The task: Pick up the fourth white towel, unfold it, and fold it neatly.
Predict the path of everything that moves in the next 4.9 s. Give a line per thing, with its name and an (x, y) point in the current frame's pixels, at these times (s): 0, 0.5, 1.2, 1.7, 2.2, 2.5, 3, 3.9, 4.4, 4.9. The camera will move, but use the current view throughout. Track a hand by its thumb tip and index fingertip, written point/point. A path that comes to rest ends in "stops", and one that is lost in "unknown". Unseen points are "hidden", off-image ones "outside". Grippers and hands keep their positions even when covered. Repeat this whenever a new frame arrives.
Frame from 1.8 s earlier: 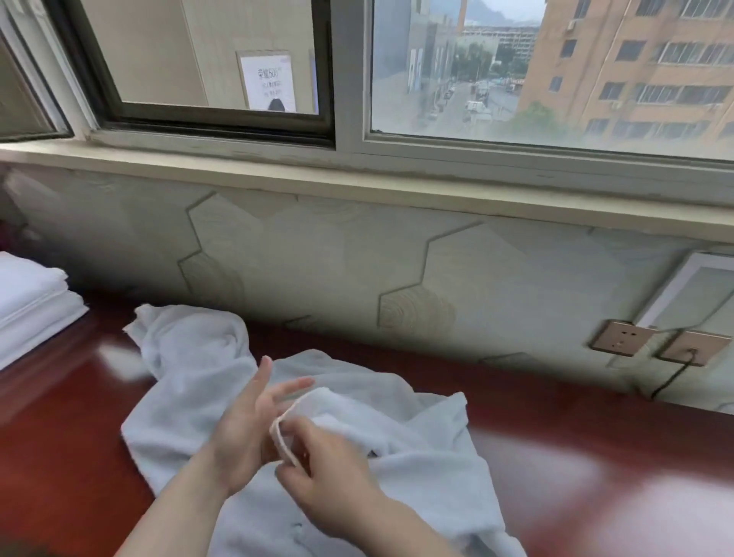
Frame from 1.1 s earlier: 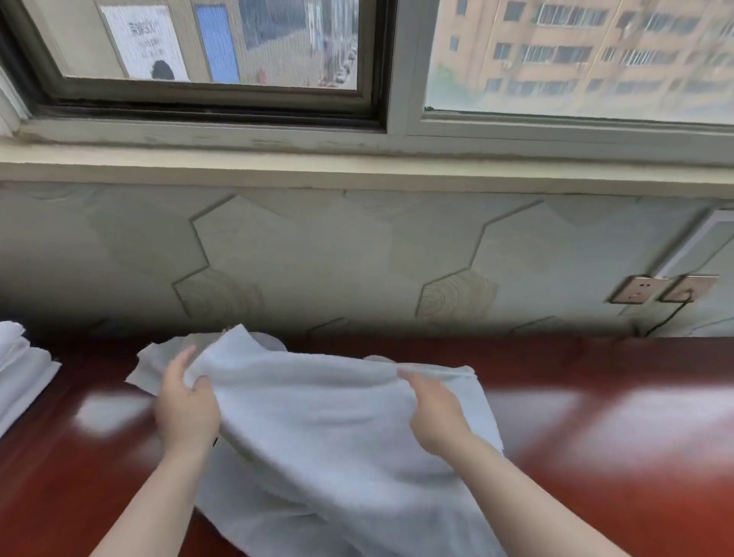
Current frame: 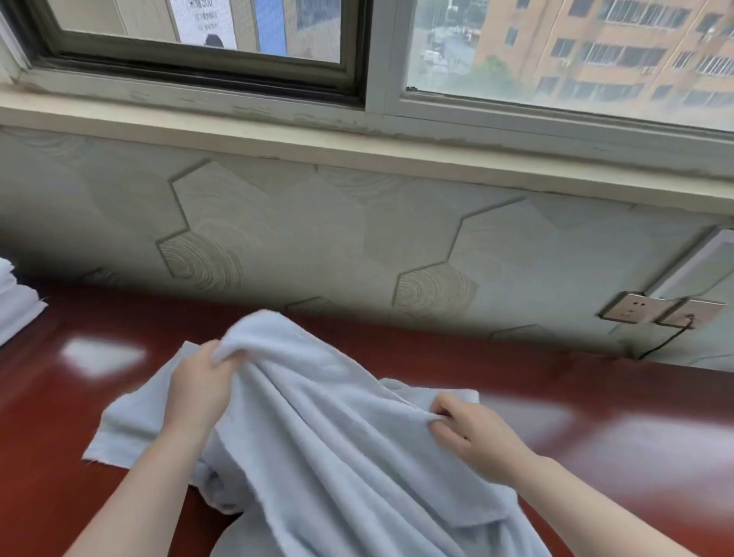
white towel: (327, 442) (330, 449) (357, 435) (372, 447) (337, 448) (330, 457) (345, 477) (404, 447) (395, 427) (386, 428)
left hand: (236, 345)/(241, 359) (134, 385)/(142, 375) (348, 421)/(364, 411) (313, 424)/(328, 406) (225, 504)/(190, 505) (296, 382)/(305, 353) (329, 463)/(335, 446) (321, 401)/(318, 412) (292, 320)/(272, 339) (340, 353)/(380, 316)
right hand: (431, 423)/(437, 425) (518, 401)/(512, 354) (372, 468)/(358, 427) (506, 412)/(508, 430) (574, 403)/(558, 379) (446, 429)/(428, 368) (407, 497)/(404, 459) (506, 417)/(501, 393) (513, 405)/(501, 381) (363, 382)/(355, 379)

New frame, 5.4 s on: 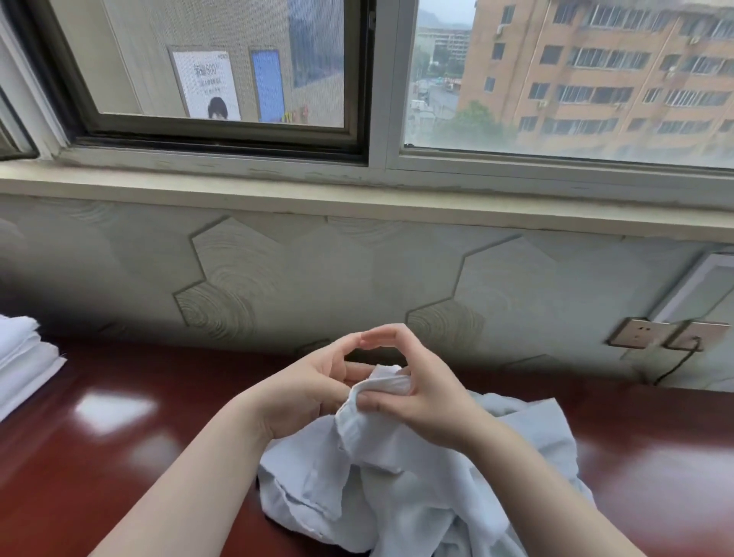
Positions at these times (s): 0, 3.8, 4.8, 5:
white towel: (401, 471) (382, 491) (422, 498) (428, 505)
left hand: (361, 409)/(396, 346) (128, 391)/(120, 395) (175, 430)/(169, 415) (190, 450)/(166, 461)
right hand: (355, 399)/(361, 348) (515, 427)/(517, 434) (631, 398)/(605, 375) (574, 393)/(574, 391)

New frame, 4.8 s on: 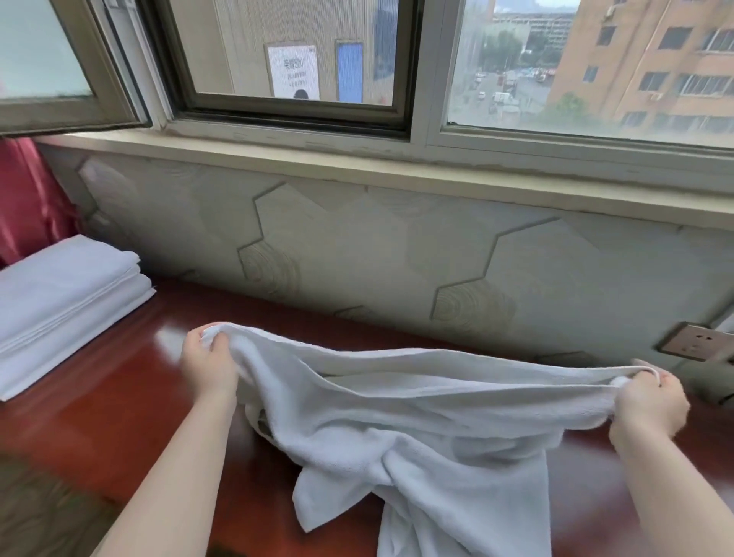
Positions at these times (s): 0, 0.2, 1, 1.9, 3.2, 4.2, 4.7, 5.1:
white towel: (413, 436) (420, 448) (414, 449) (405, 428) (403, 442) (389, 437) (383, 455) (351, 455)
left hand: (221, 338)/(219, 328) (230, 357)/(213, 364) (204, 347)/(191, 356) (238, 352)/(243, 357) (391, 399)/(376, 392) (339, 446)/(345, 439) (292, 472)/(300, 452) (229, 446)/(222, 436)
right hand: (646, 386)/(625, 363) (587, 376)/(586, 373) (584, 389)/(578, 380) (552, 344)/(560, 367) (403, 392)/(411, 400) (411, 416)/(389, 397) (404, 372)/(395, 371) (380, 390)/(372, 392)

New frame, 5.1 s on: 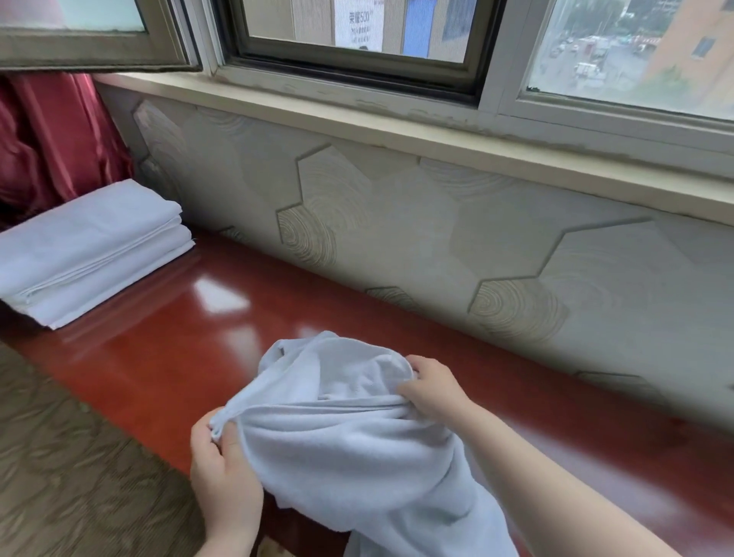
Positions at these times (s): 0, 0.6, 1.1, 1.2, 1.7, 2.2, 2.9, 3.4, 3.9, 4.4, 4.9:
white towel: (361, 448) (342, 446) (363, 437) (359, 430) (354, 402) (342, 422) (343, 407) (275, 378) hidden hidden hidden
left hand: (238, 417)/(233, 404) (238, 416)/(239, 403) (236, 405)/(238, 394) (235, 388)/(238, 377) (221, 334)/(227, 317) (190, 338)/(198, 323) (191, 315)/(207, 304) (104, 175)/(116, 175) unknown
right hand: (401, 384)/(393, 384) (368, 439)/(360, 442) (414, 356)/(412, 359) (433, 351)/(428, 340) (458, 316)/(449, 332) (439, 348)/(444, 354) (460, 322)/(461, 321) (523, 294)/(519, 296) unknown

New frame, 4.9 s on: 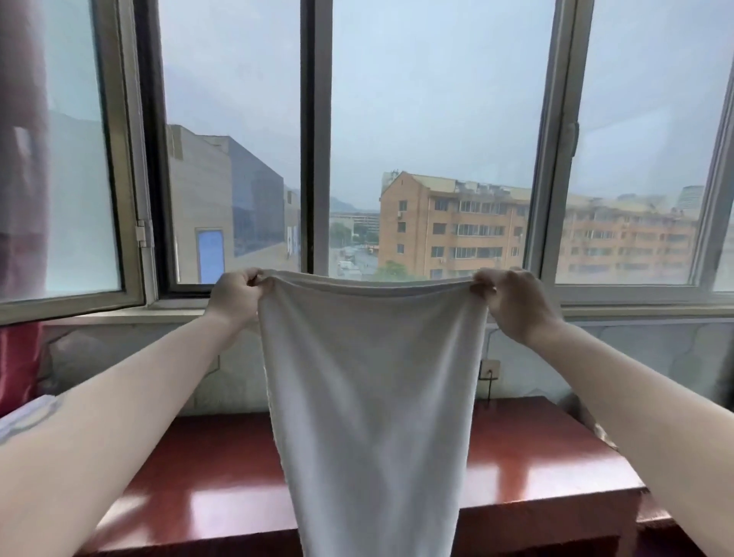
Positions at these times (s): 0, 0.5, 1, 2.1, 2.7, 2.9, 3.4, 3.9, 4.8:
white towel: (373, 413) (363, 421) (363, 433) (355, 441) (351, 445) (341, 456) (342, 427) (348, 387) (341, 442)
left hand: (273, 278)/(280, 284) (258, 265)/(269, 267) (253, 271)/(264, 273) (264, 289)/(269, 293) (268, 308)/(273, 313) (265, 320)/(276, 322) (291, 337)/(295, 337) (302, 326)/(305, 325) (332, 435)/(327, 427)
right hand: (482, 281)/(473, 291) (479, 268)/(472, 274) (466, 283)/(459, 284) (461, 290)/(461, 298) (456, 306)/(456, 309) (443, 313)/(447, 320) (412, 343)/(414, 345) (388, 328)/(389, 328) (353, 438)/(355, 430)

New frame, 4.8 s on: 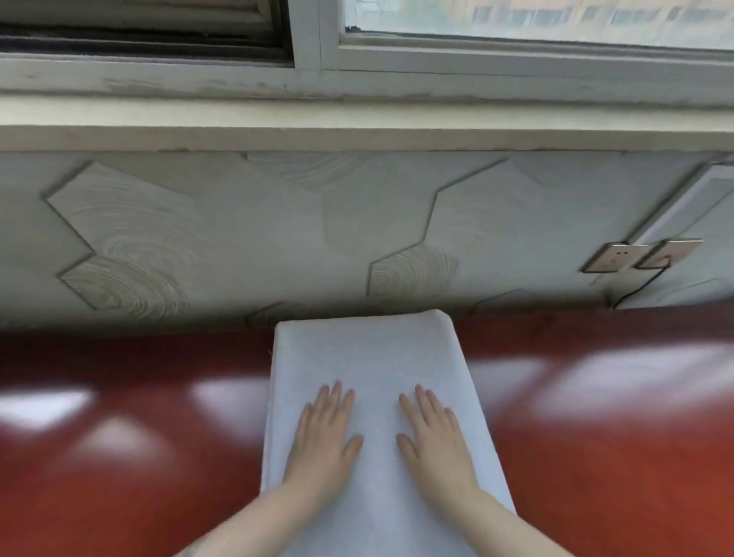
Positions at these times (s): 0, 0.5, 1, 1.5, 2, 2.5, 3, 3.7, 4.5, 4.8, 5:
white towel: (376, 442) (395, 543) outside outside outside outside outside outside outside outside outside
left hand: (358, 437)/(346, 393) outside outside outside outside outside outside outside outside outside outside
right hand: (403, 439)/(402, 401) outside outside outside outside outside outside outside outside outside outside

